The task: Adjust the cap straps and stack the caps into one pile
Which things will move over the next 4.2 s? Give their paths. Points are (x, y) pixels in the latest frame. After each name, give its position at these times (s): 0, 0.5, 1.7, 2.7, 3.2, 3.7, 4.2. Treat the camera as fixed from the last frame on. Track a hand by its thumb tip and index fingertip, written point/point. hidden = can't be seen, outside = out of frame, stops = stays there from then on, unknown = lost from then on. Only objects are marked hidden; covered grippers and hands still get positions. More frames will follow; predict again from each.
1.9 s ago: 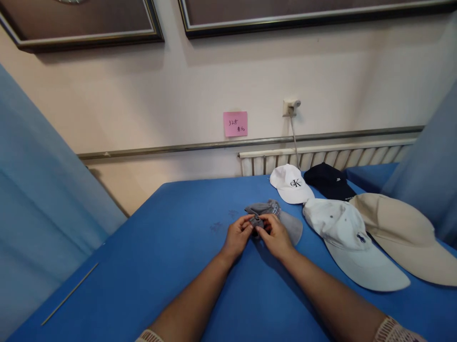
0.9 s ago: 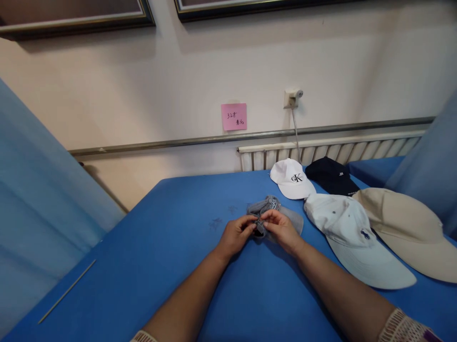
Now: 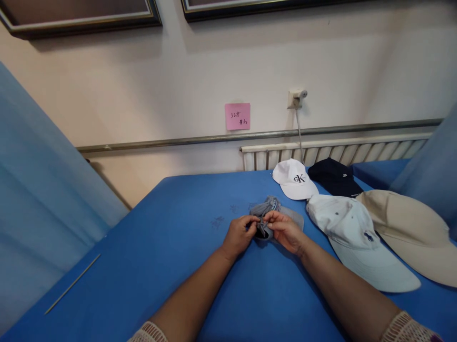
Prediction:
gray denim cap: (273, 208) (271, 208) (270, 209) (267, 211) (268, 211) (263, 215) (259, 223)
left hand: (255, 224)/(261, 222) (260, 230)/(265, 222) (254, 220)/(257, 215) (256, 228)/(260, 226) (255, 228)/(258, 225) (231, 215)/(234, 208) (232, 209)/(232, 218)
right hand: (267, 226)/(267, 219) (269, 225)/(268, 217) (270, 224)/(270, 217) (267, 225)/(268, 218) (266, 226)/(267, 219) (268, 224)/(269, 217) (286, 211)/(291, 208)

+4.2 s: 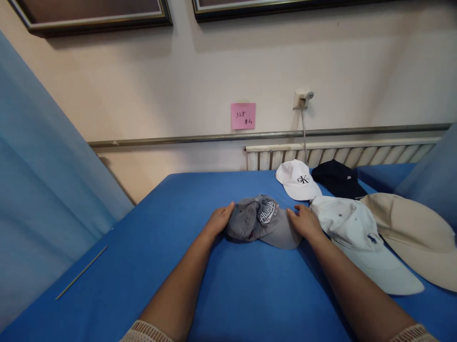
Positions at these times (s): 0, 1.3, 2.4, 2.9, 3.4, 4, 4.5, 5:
gray denim cap: (262, 220) (252, 206) (212, 200) (207, 199) (197, 209) stops
pale blue cap: (358, 237) (358, 237) (358, 237) (358, 237) (356, 233) (287, 218) stops
left hand: (235, 206)/(236, 215) (211, 204)/(220, 203) (214, 210)/(209, 202) (209, 206)/(206, 201) (254, 229)/(257, 225) (251, 214)/(252, 214) (251, 215)/(252, 209) (257, 230)/(263, 224)
right hand: (289, 210)/(293, 208) (272, 215)/(270, 210) (255, 235)/(257, 230) (375, 254)/(387, 238) (386, 267)/(393, 256) (329, 218)/(331, 212) (260, 233)/(258, 230) (264, 230)/(261, 224)

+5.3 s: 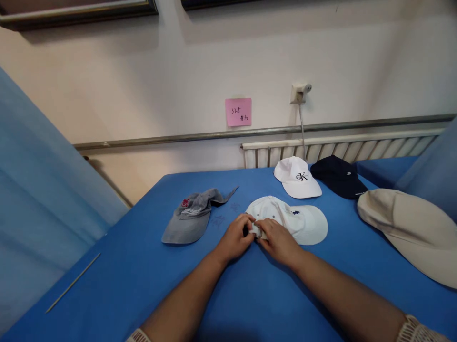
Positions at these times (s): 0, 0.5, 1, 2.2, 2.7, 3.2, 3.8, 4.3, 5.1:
pale blue cap: (286, 219) (289, 218) (290, 218) (289, 219) (273, 225) (279, 198) (233, 190) (189, 212) (189, 212)
white CK cap: (296, 177) (296, 177) (296, 177) (296, 177) (296, 177) (296, 177) (296, 177) (296, 177) (266, 199)
left hand: (254, 234)/(254, 232) (257, 233)/(258, 228) (266, 237)/(265, 233) (246, 228)/(254, 219) (224, 209)/(217, 204) (224, 209)/(207, 195) (221, 203)/(218, 200) unknown
right hand: (262, 238)/(255, 229) (270, 229)/(263, 218) (266, 229)/(264, 232) (260, 239)/(257, 236) (295, 208)/(299, 201) (307, 199)/(303, 193) (270, 231)/(266, 220) (297, 209)/(304, 203) (303, 204)/(300, 200)

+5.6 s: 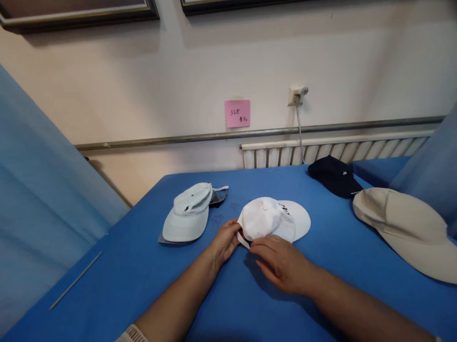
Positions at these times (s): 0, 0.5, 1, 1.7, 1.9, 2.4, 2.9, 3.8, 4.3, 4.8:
white CK cap: (272, 219) (279, 214) (279, 214) (280, 214) (270, 218) (268, 225) (284, 196) (191, 202) stops
beige cap: (405, 227) (405, 227) (405, 227) (405, 227) (405, 227) (405, 227) (405, 227) (405, 227) (405, 227) (352, 220)
left hand: (247, 225)/(246, 219) (267, 250)/(268, 244) (254, 242)/(256, 235) (243, 230)/(247, 231) (223, 223)/(230, 218) (238, 231)/(242, 233) (252, 224)/(252, 220) (165, 219)/(153, 213) (194, 219)/(198, 205) (227, 223)/(228, 214)
right hand: (268, 260)/(254, 248) (271, 250)/(259, 225) (264, 244)/(258, 238) (264, 242)/(263, 242) (266, 245)/(264, 229) (295, 208)/(295, 213) (287, 215)/(287, 206) (271, 238)/(268, 236) (394, 256)/(394, 248) unknown

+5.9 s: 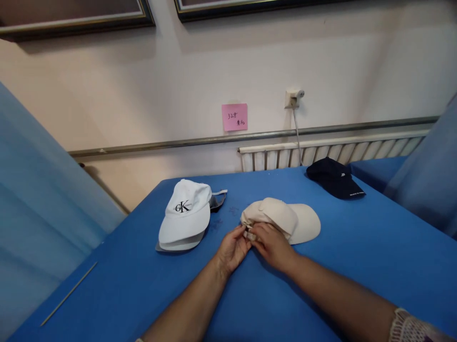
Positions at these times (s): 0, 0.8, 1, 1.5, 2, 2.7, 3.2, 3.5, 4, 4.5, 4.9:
beige cap: (280, 219) (282, 216) (282, 215) (283, 215) (285, 214) (280, 217) (281, 220) (281, 219) (278, 222) (272, 229) (272, 211)
left hand: (249, 227)/(252, 222) (262, 246)/(262, 241) (262, 246)/(257, 245) (266, 244)/(259, 245) (264, 240)/(259, 232) (255, 240)/(254, 239) (257, 234)/(258, 234) (253, 233)/(253, 227) (235, 222)/(233, 221) (244, 227)/(236, 214) (234, 222)/(229, 216)
right hand: (253, 244)/(246, 238) (265, 244)/(254, 222) (263, 244)/(252, 233) (263, 243)/(251, 231) (270, 235)/(259, 226) (260, 243)/(257, 235) (260, 243)/(258, 240) (260, 241)/(258, 234) (256, 261)/(251, 245) (300, 208)/(302, 212) (306, 203)/(299, 204)

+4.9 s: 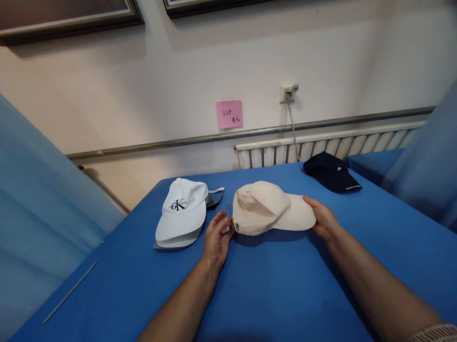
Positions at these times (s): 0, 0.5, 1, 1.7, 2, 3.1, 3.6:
beige cap: (268, 207) (259, 206) (253, 198) (208, 202) (186, 204) stops
dark navy cap: (330, 172) (330, 172) (330, 172) (330, 172) (330, 172) (285, 213) (287, 209)
left hand: (229, 219)/(224, 214) (228, 217)/(230, 211) (250, 225)/(248, 225) unknown
right hand: (301, 198)/(295, 200) (294, 205)/(290, 204) (264, 228)/(262, 223) (268, 225)/(268, 221) (328, 193)/(335, 186) (313, 197)/(313, 191) (283, 229)/(274, 225)

